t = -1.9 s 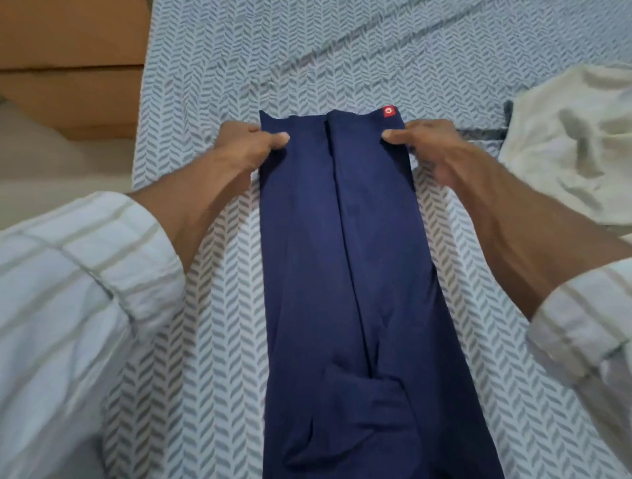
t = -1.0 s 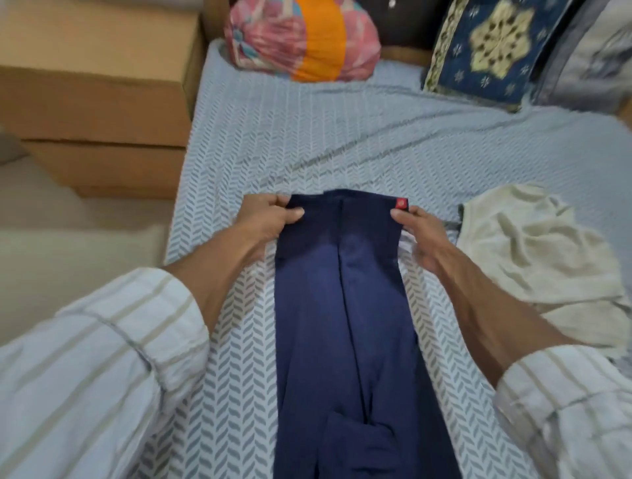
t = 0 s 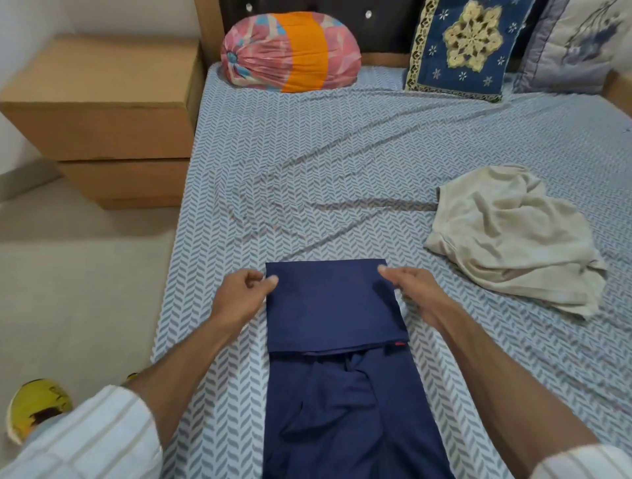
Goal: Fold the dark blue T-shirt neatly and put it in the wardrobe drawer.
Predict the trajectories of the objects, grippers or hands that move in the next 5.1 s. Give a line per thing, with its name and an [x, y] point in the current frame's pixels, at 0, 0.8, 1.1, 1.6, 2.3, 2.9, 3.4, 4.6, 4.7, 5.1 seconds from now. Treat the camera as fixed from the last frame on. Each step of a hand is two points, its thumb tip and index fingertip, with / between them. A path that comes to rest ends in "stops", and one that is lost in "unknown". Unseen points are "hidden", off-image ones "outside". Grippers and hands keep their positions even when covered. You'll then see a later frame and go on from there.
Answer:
dark blue T-shirt: [344, 365] [346, 397] [352, 419] outside outside outside outside [338, 376] [335, 404] [327, 444]
left hand: [275, 278]/[266, 281] [284, 278]/[273, 276] [291, 294]/[284, 278] outside [286, 447]/[270, 426] [336, 477]/[323, 418] [272, 393]/[271, 398] [258, 427]/[256, 380] [249, 450]/[245, 433] outside
right hand: [378, 268]/[385, 282] [366, 270]/[373, 272] [386, 282]/[393, 274] outside [432, 425]/[430, 400] [381, 452]/[391, 396] [405, 381]/[416, 389] [402, 409]/[400, 364] [398, 444]/[391, 414] outside/[382, 467]

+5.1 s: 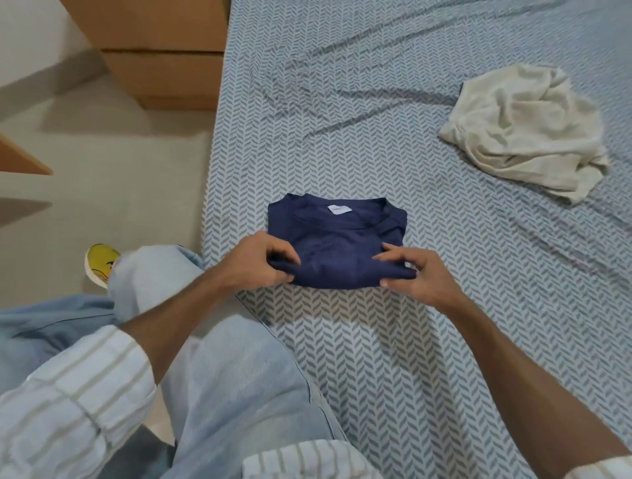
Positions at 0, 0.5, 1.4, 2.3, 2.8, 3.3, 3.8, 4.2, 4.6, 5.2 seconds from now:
dark blue T-shirt: [338, 245] [337, 266] [337, 261] [299, 239] outside outside outside hidden hidden hidden
left hand: [286, 280]/[298, 267] [301, 304]/[298, 301] [309, 242]/[284, 238] [256, 218]/[258, 202] outside outside outside unknown
right hand: [382, 287]/[376, 262] [377, 295]/[366, 276] [367, 249]/[383, 245] [356, 206]/[349, 196] [61, 156]/[37, 124] outside outside unknown

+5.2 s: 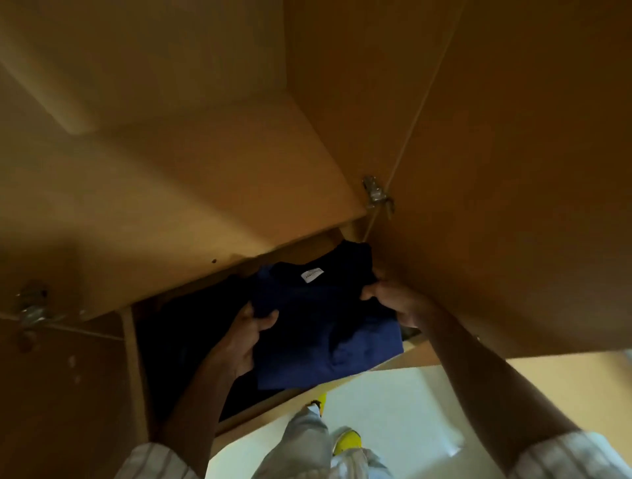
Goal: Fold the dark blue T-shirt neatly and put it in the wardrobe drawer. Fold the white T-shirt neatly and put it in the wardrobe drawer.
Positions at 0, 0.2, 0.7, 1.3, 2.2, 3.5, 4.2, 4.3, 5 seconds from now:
dark blue T-shirt: [326, 321] [316, 302] [306, 309] [313, 310] [349, 401] hidden hidden hidden hidden
left hand: [282, 312]/[284, 293] [278, 306]/[279, 288] [294, 334]/[273, 323] [280, 342]/[277, 309] outside outside outside outside outside
right hand: [361, 300]/[347, 270] [356, 286]/[343, 260] [345, 314]/[348, 287] [358, 325]/[359, 320] outside outside outside outside outside

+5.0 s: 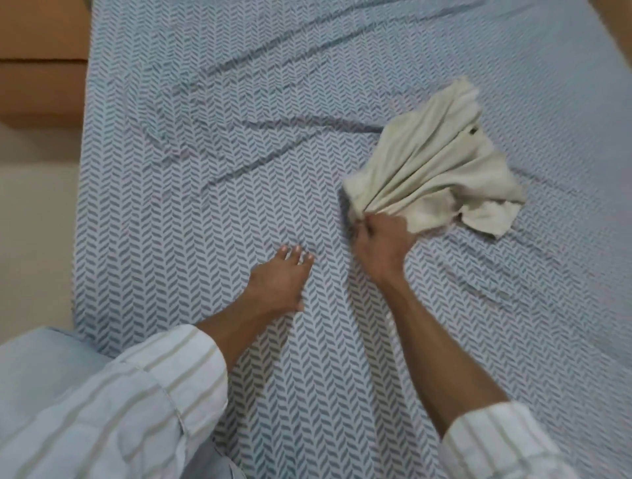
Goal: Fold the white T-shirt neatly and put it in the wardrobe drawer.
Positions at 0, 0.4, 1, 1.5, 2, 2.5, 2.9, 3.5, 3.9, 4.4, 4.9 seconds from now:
off-white T-shirt: [439, 168] [382, 215] [260, 257] [240, 241] [243, 242] [252, 199] [282, 203] [291, 149] outside outside [236, 38]
left hand: [301, 301]/[309, 249] [231, 291]/[255, 277] outside unknown
right hand: [362, 227]/[365, 228] [269, 307]/[265, 316] outside unknown

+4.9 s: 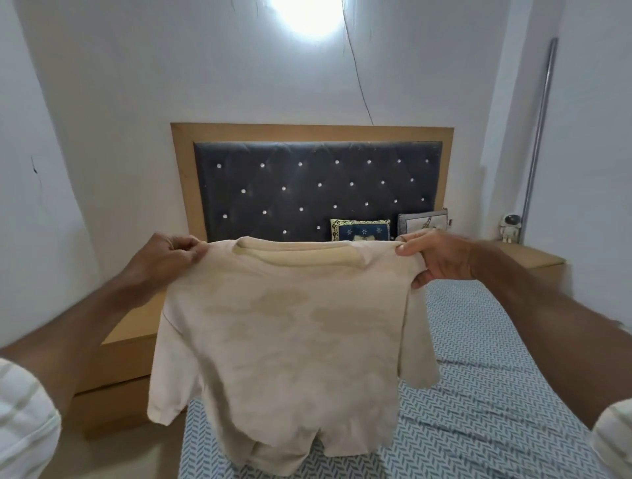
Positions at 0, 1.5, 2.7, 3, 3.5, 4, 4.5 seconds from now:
off-white T-shirt: [301, 341] [316, 413] [311, 269] [317, 385] outside outside outside
left hand: [209, 246]/[213, 260] [199, 364]/[216, 366] [229, 251]/[239, 229] [239, 441]/[250, 422] outside outside outside
right hand: [391, 259]/[385, 256] [410, 368]/[407, 381] [394, 248]/[388, 231] [424, 420]/[405, 406] outside outside outside

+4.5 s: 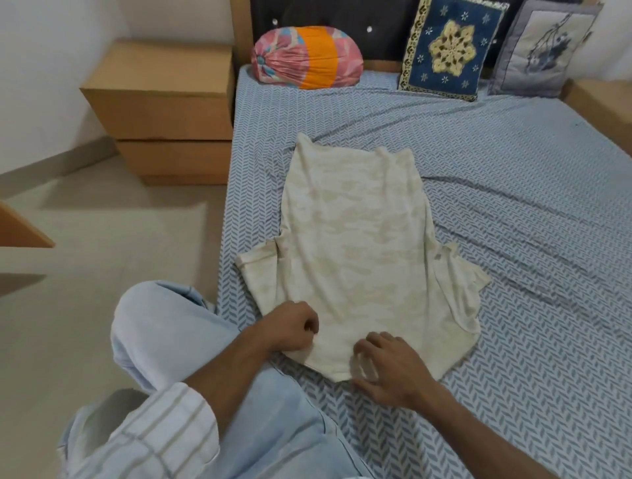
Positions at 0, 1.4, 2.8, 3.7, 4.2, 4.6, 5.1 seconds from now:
off-white T-shirt: [357, 262] [356, 249] [345, 241] [334, 230] [333, 232] [335, 235] [349, 238]
left hand: [305, 333]/[313, 332] [287, 320]/[278, 288] [284, 236]/[272, 243] [276, 231]/[264, 233] [271, 227]/[263, 229] [265, 225]/[261, 227] [258, 235]/[254, 229]
right hand: [348, 379]/[356, 354] [295, 293]/[299, 287] [286, 161]/[292, 163] [286, 139]/[287, 139] [287, 135]/[286, 137] [279, 160]/[280, 149] [297, 212]/[306, 195]

